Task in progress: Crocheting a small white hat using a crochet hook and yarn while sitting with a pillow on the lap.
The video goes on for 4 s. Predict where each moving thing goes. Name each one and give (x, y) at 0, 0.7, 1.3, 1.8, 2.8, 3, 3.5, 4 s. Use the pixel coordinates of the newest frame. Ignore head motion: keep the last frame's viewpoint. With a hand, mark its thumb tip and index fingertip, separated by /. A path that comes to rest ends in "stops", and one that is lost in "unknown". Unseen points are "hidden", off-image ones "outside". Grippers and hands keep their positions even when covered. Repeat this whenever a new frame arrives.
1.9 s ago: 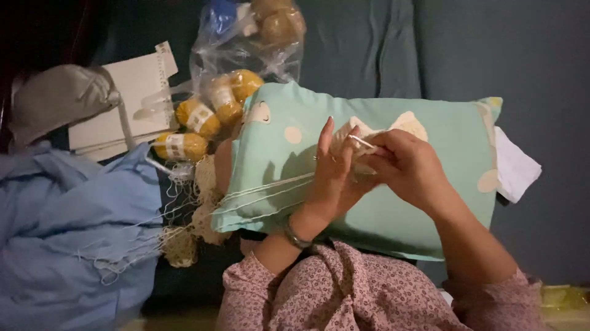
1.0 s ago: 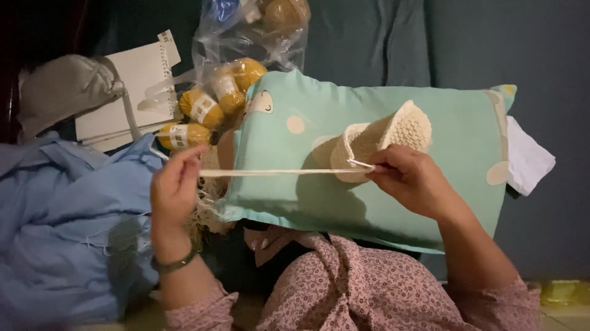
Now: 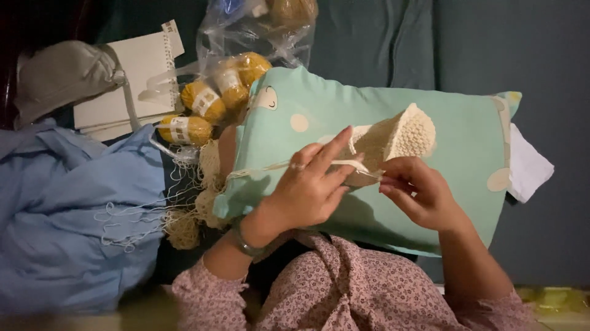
small white crocheted hat: (392, 140) (383, 163) (362, 141) (347, 140) (360, 140) (371, 145) (373, 154) (377, 161)
metal crochet hook: (372, 175) (383, 181) (378, 187) (382, 191) (388, 198) (381, 199) (376, 196) (390, 196)
white yarn strands: (267, 168) (269, 172) (277, 172) (272, 172) (278, 170) (278, 173) stops
left hand: (348, 183)/(351, 169) (364, 193)/(371, 188) (361, 185)/(395, 161) (357, 180)/(374, 158) (365, 191)/(368, 192) (363, 201)/(367, 199) (378, 193)/(383, 154) (386, 200)/(392, 198)
right hand: (382, 186)/(379, 167) (415, 192)/(392, 178) (425, 202)/(384, 192) (389, 205)/(364, 187) (407, 212)/(398, 207) (391, 204)/(380, 187) (384, 195)/(378, 196) (410, 204)/(399, 198)

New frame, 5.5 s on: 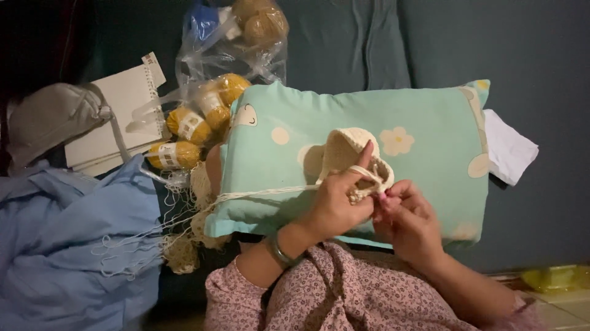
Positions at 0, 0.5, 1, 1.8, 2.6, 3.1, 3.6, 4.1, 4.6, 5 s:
small white crocheted hat: (355, 158) (357, 163) (358, 166) (358, 165) (345, 155) (351, 159) (338, 150) (344, 159) (342, 153) (352, 157)
white yarn strands: (269, 191) (264, 189) (239, 193) (262, 190) (266, 189) (261, 189) (268, 189) (261, 192) (265, 186) (265, 191)
left hand: (369, 202)/(376, 151) (367, 211)/(365, 204) (362, 213)/(352, 192) (372, 214)/(365, 201) (361, 198)/(389, 176) (361, 204)/(377, 192) (359, 195)/(392, 174) (358, 187)/(360, 168) (353, 204)/(358, 206) (382, 216)/(377, 161)
right hand: (387, 198)/(390, 194) (400, 201)/(391, 196) (408, 201)/(401, 200) (400, 205)/(387, 192) (429, 212)/(387, 202) (429, 213)/(383, 205) (412, 210)/(380, 198) (377, 196)/(374, 193) (401, 214)/(388, 206) (387, 205)/(375, 195)

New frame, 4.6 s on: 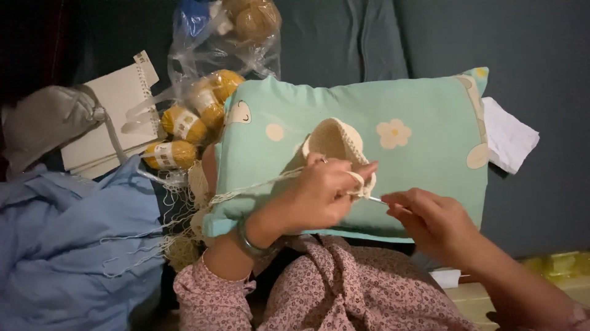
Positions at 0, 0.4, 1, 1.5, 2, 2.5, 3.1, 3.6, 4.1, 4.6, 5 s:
small white crocheted hat: (336, 149) (345, 153) (354, 161) (356, 160) (356, 160) (357, 160) (356, 160) (353, 158) (346, 158) (325, 148) (336, 164)
metal crochet hook: (376, 200) (379, 196) (384, 191) (392, 197) (392, 200) (392, 198) (392, 197) (370, 193) (374, 202) (371, 193) (368, 186)
white yarn strands: (258, 185) (258, 190) (257, 189) (259, 187) (259, 188) (260, 189) (262, 190) (258, 192) (251, 197) (259, 197) (246, 201)
left hand: (348, 200)/(353, 202) (378, 211)/(371, 156) (365, 198)/(350, 194) (373, 205)/(353, 196) (370, 211)/(351, 197) (365, 209)/(351, 198) (374, 198)/(350, 198) (365, 204)/(358, 199) (350, 204)/(371, 203) (355, 196)/(376, 190) (355, 197)/(354, 149)
right hand: (397, 209)/(384, 200) (383, 199)/(370, 190) (402, 200)/(393, 196) (415, 204)/(405, 202) (414, 209)/(406, 206) (413, 207)/(406, 204) (409, 205)/(399, 198) (393, 206)/(377, 190) (433, 208)/(384, 206) (398, 203)/(375, 191) (375, 192)/(378, 184)

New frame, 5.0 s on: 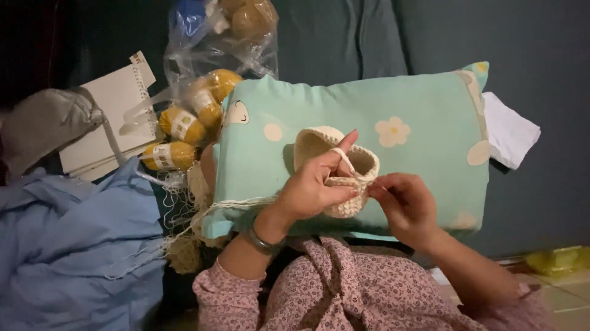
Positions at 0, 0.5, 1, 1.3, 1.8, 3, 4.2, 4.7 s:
small white crocheted hat: (336, 164) (336, 156) (339, 161) (344, 163) (344, 163) (339, 163) (344, 158) (323, 148)
metal crochet hook: (369, 186) (383, 191) (367, 194) (356, 196) (381, 194) (382, 202) (367, 198) hidden
white yarn strands: (245, 203) (239, 201) (249, 206) (246, 205) (239, 205) (225, 208) (245, 203) (258, 202)
left hand: (356, 197)/(354, 148) (346, 196)/(354, 192) (371, 209)/(369, 149) (364, 207)/(382, 192) (360, 203)/(349, 198) (348, 209)/(343, 193) (360, 200)/(366, 202) (362, 193)/(372, 188)
right hand: (376, 191)/(379, 183) (416, 212)/(398, 204) (384, 203)/(375, 185) (383, 206)/(366, 192) (397, 201)/(395, 198) (395, 207)/(408, 212) (418, 211)/(379, 204) (377, 193)/(364, 189)

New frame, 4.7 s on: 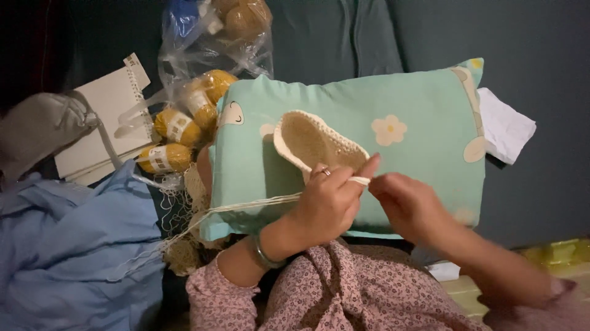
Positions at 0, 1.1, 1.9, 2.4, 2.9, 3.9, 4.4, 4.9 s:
small white crocheted hat: (318, 147) (325, 150) (326, 162) (326, 161) (327, 160) (330, 169) stops
metal crochet hook: hidden (367, 191) (376, 195) (380, 199) (389, 208) (362, 186) (356, 183) (346, 176)
white yarn strands: (254, 203) (248, 204) (243, 206) (234, 205) stops
left hand: (358, 191)/(368, 186) (348, 196)/(357, 197) (357, 203)/(369, 198) (358, 208)/(339, 200) (361, 206)/(342, 198) (342, 205)/(352, 197) (342, 201)/(349, 163) (333, 200)/(334, 156)
right hand: (374, 191)/(360, 188) (379, 200)/(368, 196) (395, 202)/(383, 197) (405, 200)/(390, 200) (409, 213)/(404, 212) (381, 200)/(371, 185) (374, 197)/(362, 180) (361, 190)/(349, 174)

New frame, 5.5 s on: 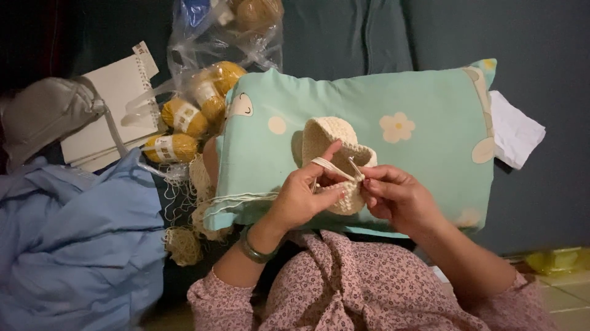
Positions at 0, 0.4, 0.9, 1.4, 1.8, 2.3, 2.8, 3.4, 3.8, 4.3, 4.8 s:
small white crocheted hat: (337, 161) (340, 162) (343, 159) (346, 160) (346, 160) (348, 159) (347, 157) (345, 159) (348, 163) (353, 163) (354, 165)
metal crochet hook: (358, 169) (358, 190) (357, 188) (358, 189) (364, 189) (362, 188) (385, 194) (384, 195) (386, 195) (393, 194) (378, 196)
white yarn strands: (244, 197) (244, 198) (253, 198) (258, 198) (257, 199) (263, 197) (266, 197) (260, 203) (256, 202) (255, 198) (243, 199)
left hand: (342, 193)/(347, 167) (351, 192)/(347, 139) (358, 191)/(359, 144) (361, 191)/(365, 152) (356, 193)/(355, 192) (359, 187)/(370, 156) (365, 191)/(371, 155) (374, 201)/(353, 140) (371, 207)/(355, 139) (363, 195)/(349, 186) (371, 197)/(366, 191)
right hand: (371, 184)/(363, 169) (406, 192)/(370, 196) (406, 204)/(378, 193) (410, 210)/(378, 193) (415, 215)/(381, 198) (409, 214)/(378, 195) (392, 203)/(383, 183) (390, 201)/(395, 191) (401, 204)/(388, 197) (414, 204)/(401, 199) (398, 205)/(382, 189)

